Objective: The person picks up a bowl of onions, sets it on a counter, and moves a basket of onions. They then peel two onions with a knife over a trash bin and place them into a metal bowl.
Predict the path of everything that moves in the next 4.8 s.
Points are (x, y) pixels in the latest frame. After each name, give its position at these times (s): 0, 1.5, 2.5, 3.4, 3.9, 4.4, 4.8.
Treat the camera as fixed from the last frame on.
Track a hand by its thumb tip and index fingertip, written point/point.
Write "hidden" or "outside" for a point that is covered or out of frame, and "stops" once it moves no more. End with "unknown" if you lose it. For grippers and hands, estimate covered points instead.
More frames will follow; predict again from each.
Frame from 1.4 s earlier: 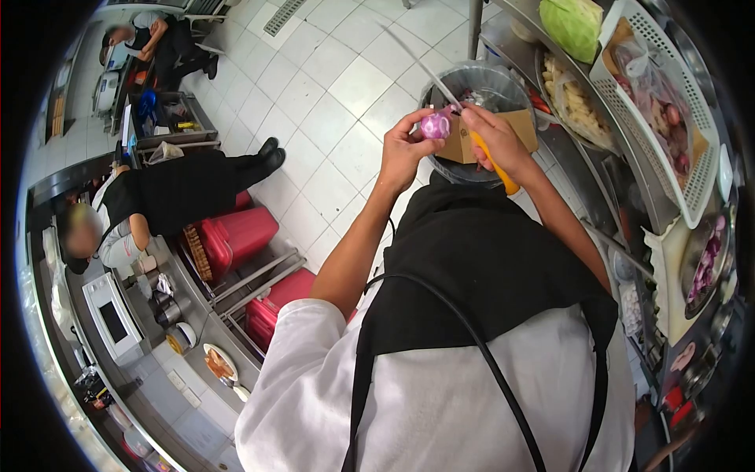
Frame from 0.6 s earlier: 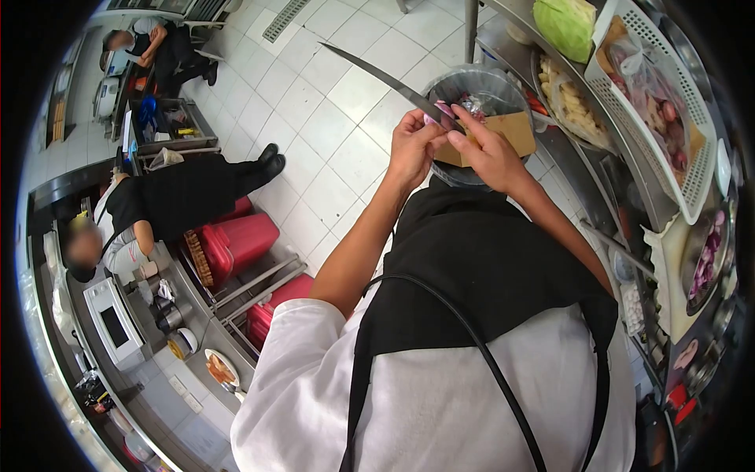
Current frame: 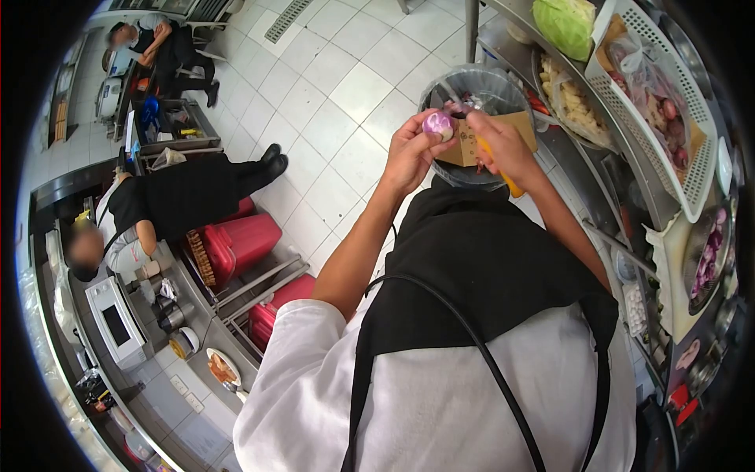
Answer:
yellow-handled knife: (462, 109) (421, 108) (461, 102) (467, 106) (430, 98) (420, 109) (451, 115)
right hand: (472, 117)/(462, 122) (458, 142)/(462, 113) (473, 109)/(465, 120) (480, 116)/(469, 119) (459, 127)/(461, 112) (452, 139)/(458, 112) (465, 126)/(460, 129)

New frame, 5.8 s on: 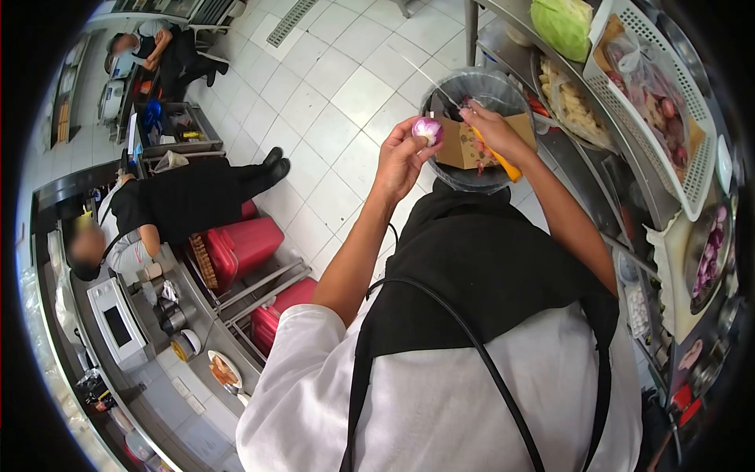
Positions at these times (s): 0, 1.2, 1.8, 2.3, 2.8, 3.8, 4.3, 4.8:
yellow-handled knife: (458, 107) (417, 101) (453, 98) (445, 103) (414, 109) (455, 107) (410, 115) (417, 101)
peeled red onion: (427, 132) (426, 122) (422, 120) (428, 122) (433, 115) (427, 128) stops
left hand: (422, 139)/(422, 119) (438, 132)/(431, 109) (420, 127)/(417, 106) (425, 128)/(421, 110) (428, 130)/(421, 116) (419, 132)/(429, 118) (421, 126)/(432, 119) (427, 135)/(431, 112)
right hand: (466, 109)/(463, 120) (450, 133)/(450, 109) (464, 103)/(462, 120) (454, 112)/(456, 105) (445, 136)/(448, 112) (460, 108)/(460, 115) (448, 143)/(453, 113) (454, 130)/(448, 121)

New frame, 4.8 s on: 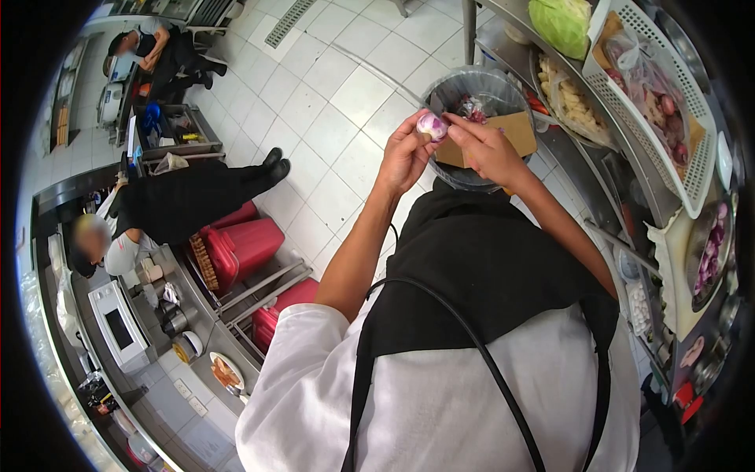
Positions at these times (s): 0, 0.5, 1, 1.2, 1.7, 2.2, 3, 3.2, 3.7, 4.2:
yellow-handled knife: (415, 100) (460, 97) (447, 104) (450, 102) (411, 113) (420, 109) (458, 109) (459, 111) (484, 135) (548, 178)
peeled red onion: (432, 127) (421, 124) (419, 127) (423, 125) (432, 117) (427, 124) (413, 132) (398, 140) (400, 139) (547, 124)
left hand: (426, 135)/(430, 112) (413, 131)/(418, 109) (414, 130)/(415, 115) (419, 128)/(421, 115) (429, 127)/(427, 111) (432, 133)/(423, 115) (405, 140)/(414, 122) (392, 146)/(399, 130) (394, 141)/(402, 127) (547, 129)/(548, 111)
right hand: (453, 130)/(447, 121) (471, 107)/(466, 125) (458, 111)/(456, 111) (460, 110)/(460, 109) (442, 140)/(450, 111) (447, 133)/(445, 112) (465, 110)/(462, 116) (465, 119)/(466, 118) (488, 161)/(494, 145) (542, 204)/(554, 199)

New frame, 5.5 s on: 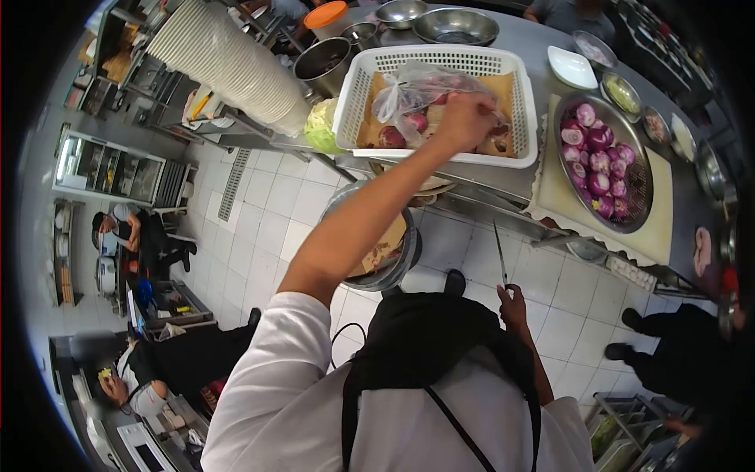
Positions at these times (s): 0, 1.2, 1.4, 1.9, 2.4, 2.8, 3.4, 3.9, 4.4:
yellow-handled knife: (503, 267) (466, 262) (445, 258) (341, 251) (292, 262) (300, 256) (297, 250) (280, 250) (276, 252)
unpeeled red onion: (392, 138) hidden hidden (274, 220) (263, 243) (270, 240) (289, 241) (291, 250) (282, 251)
left hand: (492, 119)/(491, 112) (404, 142)/(395, 126) (388, 133)/(379, 111) (260, 222)/(269, 206) (253, 246)/(263, 232) (264, 245)/(272, 229) (282, 244)/(285, 231) (281, 257)/(289, 240) (273, 255)/(283, 239)
right hand: (500, 290)/(505, 291) (466, 284)/(474, 280) (447, 287)/(456, 282) (351, 284)/(365, 274) (312, 292)/(328, 271) (321, 281)/(336, 261) (318, 269)/(333, 247) (305, 269)/(313, 244) (296, 268)/(307, 249)

